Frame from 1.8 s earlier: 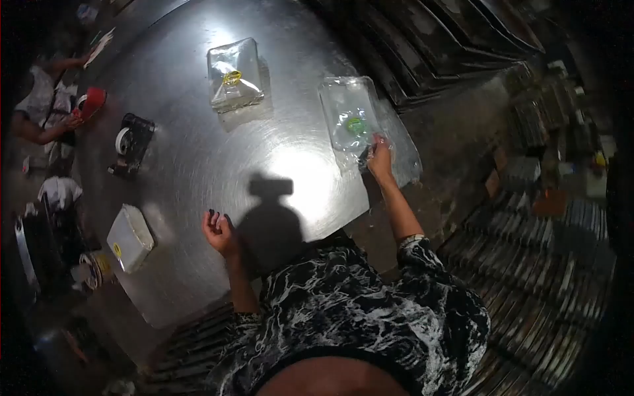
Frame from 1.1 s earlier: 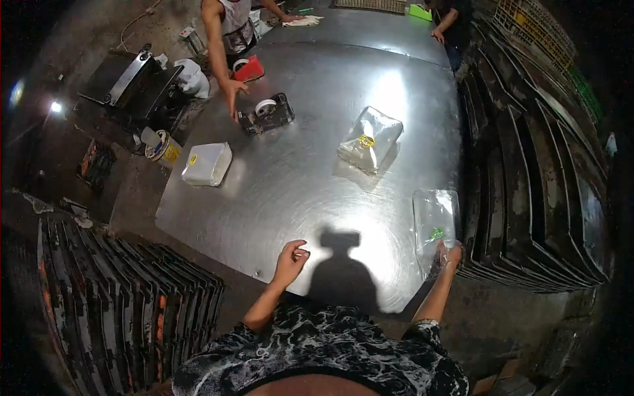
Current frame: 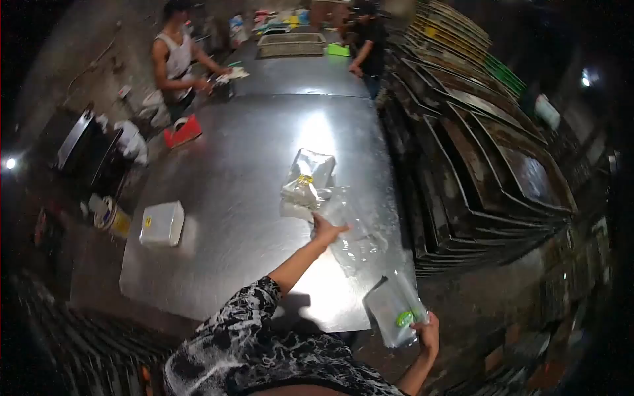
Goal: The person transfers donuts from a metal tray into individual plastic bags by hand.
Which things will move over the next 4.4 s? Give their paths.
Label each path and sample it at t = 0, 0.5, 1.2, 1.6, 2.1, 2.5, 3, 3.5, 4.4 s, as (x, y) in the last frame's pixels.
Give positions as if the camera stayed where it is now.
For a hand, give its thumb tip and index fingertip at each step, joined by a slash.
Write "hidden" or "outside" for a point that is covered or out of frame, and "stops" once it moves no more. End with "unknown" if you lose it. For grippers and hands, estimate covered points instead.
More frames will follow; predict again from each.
stack of green-label plastic bags: (396, 310) (336, 282) (241, 379) outside outside outside outside outside outside
clear plastic outer wrapper: (351, 230) (352, 222) (346, 260) (301, 384) (306, 311) hidden hidden hidden hidden
pack of yellow-label plastic bags: (309, 178) (309, 178) (309, 178) (309, 178) (309, 178) (309, 178) (309, 178) (321, 232) (363, 239)
left hand: (348, 225)/(314, 212) (319, 294)/(319, 289) (243, 387)/(241, 382) outside outside outside outside outside outside
right hand: (411, 327)/(415, 313) (353, 260)/(351, 240) (353, 262)/(350, 259) (313, 374)/(304, 376) (315, 305)/(317, 300) (330, 341)/(327, 335) (297, 300)/(300, 284) (316, 262)/(306, 247) outside

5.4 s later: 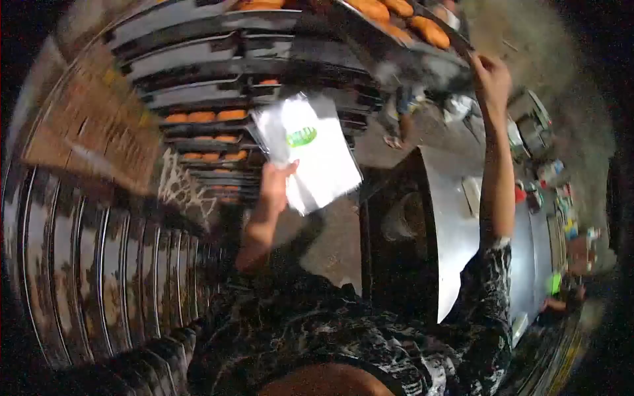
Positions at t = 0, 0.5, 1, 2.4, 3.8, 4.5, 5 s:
stack of green-label plastic bags: (307, 151) (348, 68) (399, 150) (442, 289) (456, 266) stops
dark worn metal tray: (401, 35) (440, 124) (420, 222) (463, 238) stops
round golden donut: hidden (434, 94) (418, 257) (474, 237) (474, 237) (474, 237) (453, 209)
round golden donut: hidden (477, 160) (442, 292) (482, 264) stops
round golden donut: (430, 32) (496, 231) (434, 347) (471, 292) stops
round golden donut: hidden (493, 141) (471, 283) (494, 266) stops
round golden donut: hidden (458, 89) (452, 253) (482, 243) stops
round golden donut: hidden (407, 40) (428, 199) (480, 209) stops
clear bag with green label: hidden hidden hidden hidden (405, 274) (428, 223) (429, 200)
left hand: (297, 162)/(297, 154) (339, 68)/(338, 62) (377, 194)/(378, 190) (411, 189)/(404, 196) (420, 271)/(416, 274) (454, 210)/(453, 216) (448, 192)/(447, 191)
right hand: (469, 53)/(471, 52) (524, 225)/(520, 224) (467, 344)/(470, 336) (406, 301)/(414, 305) (408, 267)/(407, 271) (452, 223)/(446, 216) (455, 209)/(465, 203)

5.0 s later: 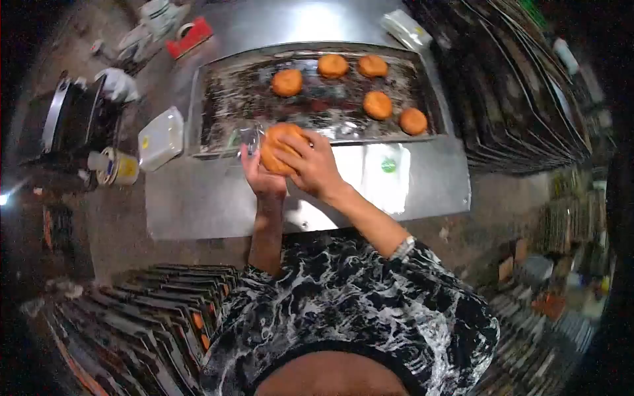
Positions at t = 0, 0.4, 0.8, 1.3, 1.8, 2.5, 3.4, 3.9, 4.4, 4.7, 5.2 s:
round golden donut: (282, 148) (307, 163) (308, 142) (312, 149) outside outside outside outside outside hidden hidden
round golden donut: (377, 105) (377, 105) (377, 105) (377, 105) (377, 105) (377, 105) (285, 126) outside stops
clear bag with green label: (253, 144) (274, 137) (274, 125) (314, 145) outside outside outside outside outside hidden hidden
clear bag with green label: hidden hidden hidden hidden hidden (315, 120) (281, 108) outside stops
clear bag with green label: hidden hidden hidden hidden hidden hidden hidden hidden (342, 170) (332, 179) (338, 179)
left hand: (254, 154)/(249, 144) (277, 139)/(276, 128) (281, 140)/(262, 121) (335, 178)/(340, 172) (360, 179)/(362, 178) (311, 143)/(318, 135) (290, 132)/(306, 131) (342, 180)/(342, 179) (365, 187)/(366, 193) (341, 182)/(340, 180) (353, 178)/(353, 179)
right hand: (293, 169)/(284, 155) (314, 186)/(312, 166) (319, 166)/(324, 138) (335, 128)/(337, 131) (362, 209)/(361, 202) (338, 149)/(320, 144) (305, 134)/(315, 115) (339, 194)/(338, 197) (352, 202)/(353, 206) (352, 218)/(351, 221) (345, 208)/(346, 199)

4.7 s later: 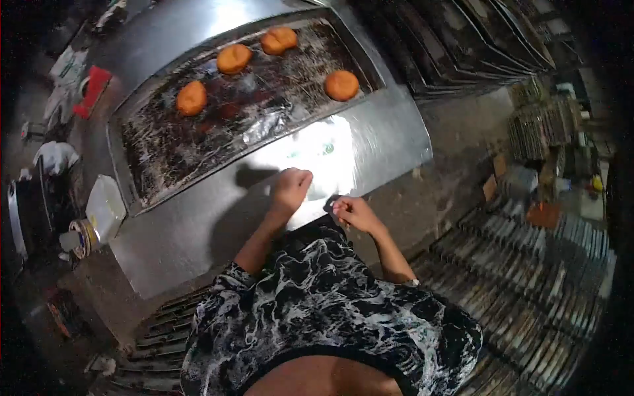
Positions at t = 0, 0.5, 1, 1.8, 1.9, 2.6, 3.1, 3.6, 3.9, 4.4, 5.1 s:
round golden donut: (341, 85) (341, 85) (341, 85) (277, 122) (283, 146) outside stops
round golden donut: (278, 40) (278, 40) (278, 40) (278, 40) (278, 40) (278, 40) (278, 40) (280, 38) (233, 125) (275, 126) outside
clear bag with green label: (295, 168) (309, 162) (323, 133) (243, 125) (262, 118) outside stops
clear bag with green label: hidden hidden hidden hidden hidden (328, 153) (325, 140) (193, 153) (200, 137) (272, 118) outside
left hand: (310, 178)/(307, 175) (322, 172)/(321, 171) (350, 169)/(348, 155) (251, 141)/(235, 129) (264, 140)/(261, 122) (323, 160)/(328, 159) (346, 147)/(346, 139) (183, 161)/(181, 157) (193, 154)/(182, 155) (321, 179)/(318, 164) (346, 168)/(344, 170)
right hand: (335, 212)/(336, 215) (325, 205)/(322, 194) (355, 126)/(340, 123) (282, 132)/(307, 97) (286, 133)/(310, 101) (335, 191)/(330, 187) (346, 131)/(331, 127) (280, 31)/(292, 24) (234, 124)/(251, 89) (262, 93)/(258, 93) (356, 171)/(355, 169)

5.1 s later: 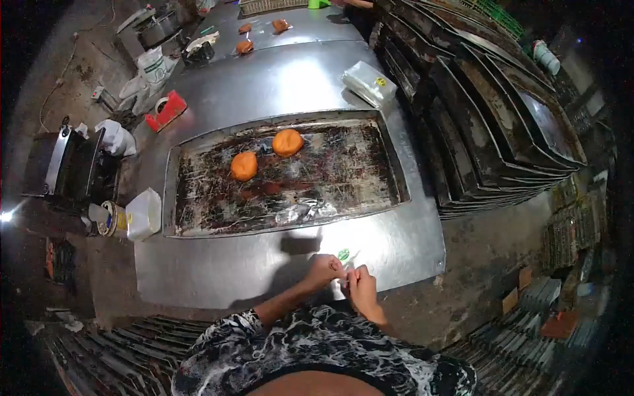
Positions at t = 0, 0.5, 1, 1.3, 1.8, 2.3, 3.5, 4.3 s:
stack of green-label plastic bags: (347, 259) (347, 259) (347, 259) (347, 259) (347, 259) (347, 259) (347, 259) (287, 264)
round golden donut: (287, 143) (287, 143) (224, 227) (256, 218) (283, 203) (289, 68) stops
round golden donut: (244, 165) (244, 165) (244, 165) (244, 165) (244, 165) (244, 165) (204, 220) (240, 84)
clear bag with green label: (343, 265) (235, 213) (188, 224) (237, 217) (280, 200) (289, 68) stops
clear bag with green label: hidden hidden hidden hidden hidden (312, 261) (185, 218) (240, 84)
left hand: (342, 269)/(340, 269) (241, 226)/(247, 218) (195, 231)/(207, 218) (240, 227)/(258, 216) (303, 267)/(303, 257) (312, 261)/(315, 261) (172, 226)/(179, 216) (283, 260)/(286, 254)
right hand: (348, 274)/(349, 272) (267, 217)/(261, 214) (232, 242)/(222, 231) (256, 243)/(255, 229) (277, 184)/(279, 178) (310, 277)/(316, 277) (200, 240)/(187, 227) (303, 231)/(320, 224)

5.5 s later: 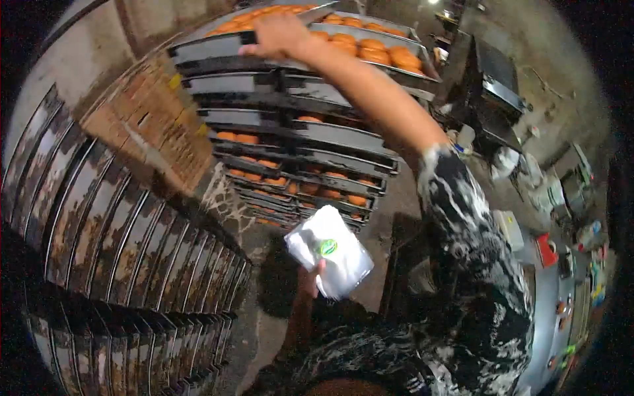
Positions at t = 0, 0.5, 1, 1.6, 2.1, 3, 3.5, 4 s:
stack of green-label plastic bags: (329, 252) (301, 232) (272, 212) hidden hidden (520, 338) (487, 334) (449, 372)
metal tray full of donuts: (253, 32) (283, 44) (415, 170) (454, 325) (469, 332) (499, 375) (490, 362) (496, 344)
left hand: (321, 261)/(320, 252) (299, 241)/(301, 235) (266, 195)/(282, 181) (375, 245)/(391, 242) (412, 263)/(420, 270) (490, 294)/(489, 296) (468, 305)/(460, 299) (436, 344)/(433, 345)
right hand: (243, 52)/(259, 31) (368, 42)/(374, 35) (562, 294)/(556, 289) outside outside (472, 380)/(471, 386) (449, 390)/(452, 394) (439, 387)/(443, 377)

